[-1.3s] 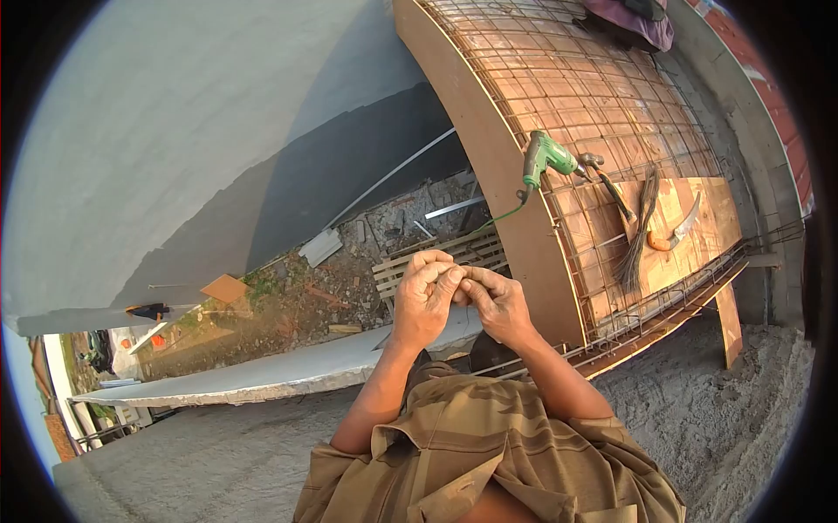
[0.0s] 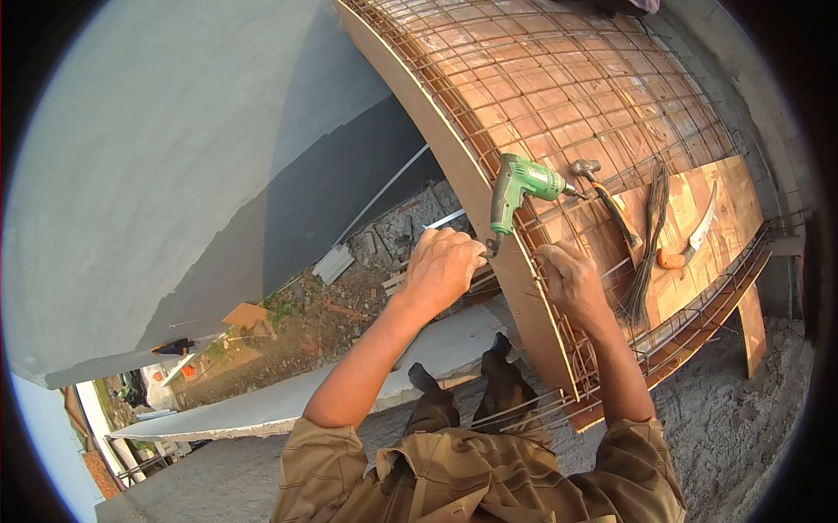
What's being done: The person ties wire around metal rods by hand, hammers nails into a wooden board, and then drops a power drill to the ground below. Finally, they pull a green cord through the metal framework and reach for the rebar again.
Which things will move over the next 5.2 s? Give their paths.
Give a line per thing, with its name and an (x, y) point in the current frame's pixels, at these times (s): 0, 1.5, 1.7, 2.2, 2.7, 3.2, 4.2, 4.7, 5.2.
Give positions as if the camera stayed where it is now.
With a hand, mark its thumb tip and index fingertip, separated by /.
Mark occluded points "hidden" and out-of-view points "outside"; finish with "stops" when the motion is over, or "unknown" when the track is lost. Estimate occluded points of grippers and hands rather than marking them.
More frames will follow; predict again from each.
thin piece of tie wire: (504, 254) (494, 108) (465, 104) (390, 89) (405, 123) hidden hidden hidden hidden
left hand: (479, 271)/(482, 250) (484, 111)/(483, 109) (460, 93)/(459, 93) (351, 71)/(350, 75) (396, 112)/(390, 109) (457, 133)/(448, 131) (472, 137)/(473, 136) (462, 120)/(434, 104) (444, 108)/(437, 100)
right hand: (548, 262)/(538, 250) (513, 108)/(506, 103) (531, 105)/(532, 85) (477, 104)/(472, 119) (427, 89)/(426, 81) (411, 80)/(411, 83) (402, 107)/(402, 110) (446, 108)/(449, 109) (414, 105)/(416, 106)

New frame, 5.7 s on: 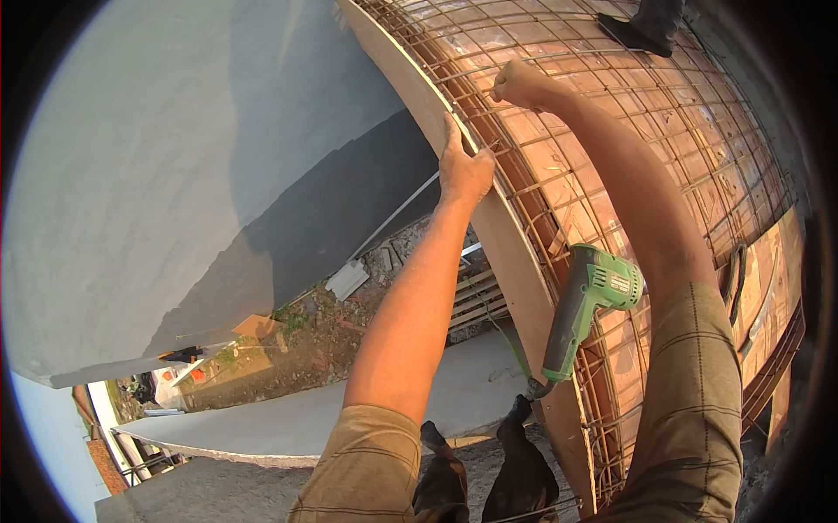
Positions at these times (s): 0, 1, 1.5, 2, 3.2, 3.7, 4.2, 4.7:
green corded power drill: (589, 290) (589, 290) (589, 290) (589, 290) (589, 290) (589, 290) (636, 309) (640, 316)
left hand: (482, 149)/(437, 113) (482, 151)/(437, 117) (484, 151)/(445, 117) (488, 154)/(451, 122) (488, 146)/(454, 118) (500, 142)/(466, 124) (587, 333)/(544, 284) (589, 344)/(573, 318)
right hand: (500, 91)/(497, 92) (473, 86)/(476, 86) (454, 88)/(448, 87) (433, 100)/(431, 103) (439, 95)/(437, 96) (553, 331)/(551, 291) (568, 513)/(604, 487) (578, 508)/(605, 489)

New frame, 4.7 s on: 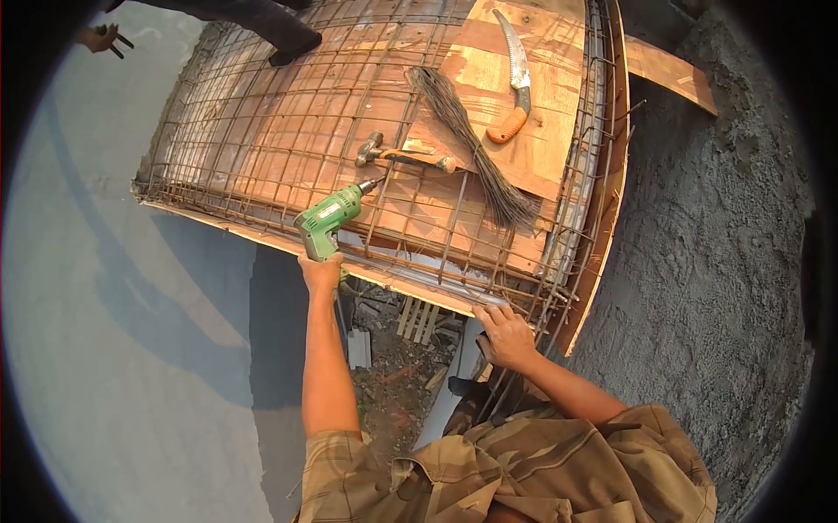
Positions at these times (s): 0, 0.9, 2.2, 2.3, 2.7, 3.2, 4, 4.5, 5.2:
green corded power drill: (326, 218) (301, 416) (203, 388) (198, 399) (248, 461) (282, 483) (366, 434) (369, 428) (374, 421)
left hand: (337, 252)/(323, 251) (330, 426)/(321, 424) (230, 385)/(223, 392) (223, 394)/(219, 398) (292, 470)/(291, 468) (314, 496)/(317, 492) (353, 471)/(363, 469) (332, 477)/(362, 480) (309, 447)/(337, 445)
right hand: (484, 337)/(479, 307) (475, 338)/(477, 310) (476, 335)/(478, 306) (476, 335)/(478, 306) (477, 341)/(470, 311) (386, 518)/(390, 508) (363, 438)/(363, 444) (324, 415)/(331, 440) (347, 449)/(361, 451)

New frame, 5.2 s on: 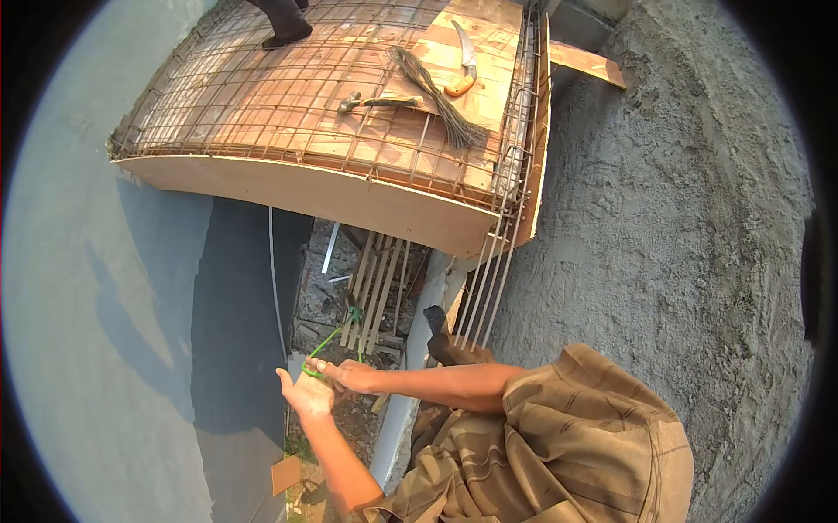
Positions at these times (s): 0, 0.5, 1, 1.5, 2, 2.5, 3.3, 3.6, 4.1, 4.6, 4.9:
green corded power drill: (354, 315) (351, 323) (349, 329) (351, 326) (352, 324) (328, 334) (336, 325) (338, 323) (340, 320) (375, 293) (375, 293)
left hand: (272, 368)/(307, 360) (397, 409)/(405, 409) (416, 441)/(419, 440) (433, 435)/(430, 436) (437, 436)/(443, 443) (433, 440)/(427, 441) (426, 438)/(419, 442) (425, 437)/(418, 443) (426, 437)/(419, 443) (425, 436)/(418, 441) (412, 443)/(411, 444)
right hand: (319, 365)/(333, 383) (330, 330)/(333, 334) (352, 352)/(363, 355) (370, 336)/(382, 328) (366, 321)/(372, 312) (349, 299)/(351, 291) (372, 298)/(372, 297) (366, 287)/(368, 285) (353, 285)/(353, 284) (422, 404)/(422, 401) (408, 394)/(410, 391)

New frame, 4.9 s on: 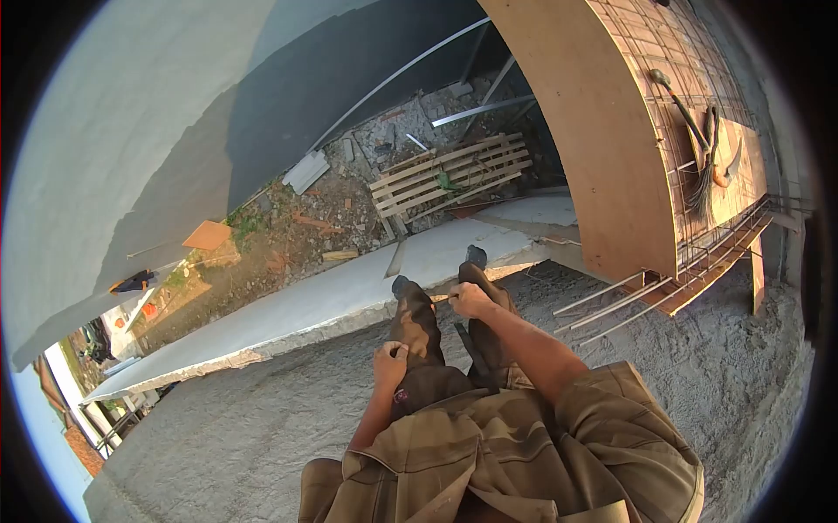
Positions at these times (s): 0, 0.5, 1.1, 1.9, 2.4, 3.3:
left hand: (404, 347)/(399, 346) (346, 370)/(350, 370) (344, 350)/(343, 346) (370, 366)/(369, 365) (335, 380)/(339, 378) (366, 365)/(372, 365)
right hand: (450, 301)/(451, 299) (485, 314)/(483, 307) (603, 283)/(606, 283) (596, 291)/(599, 296) stops

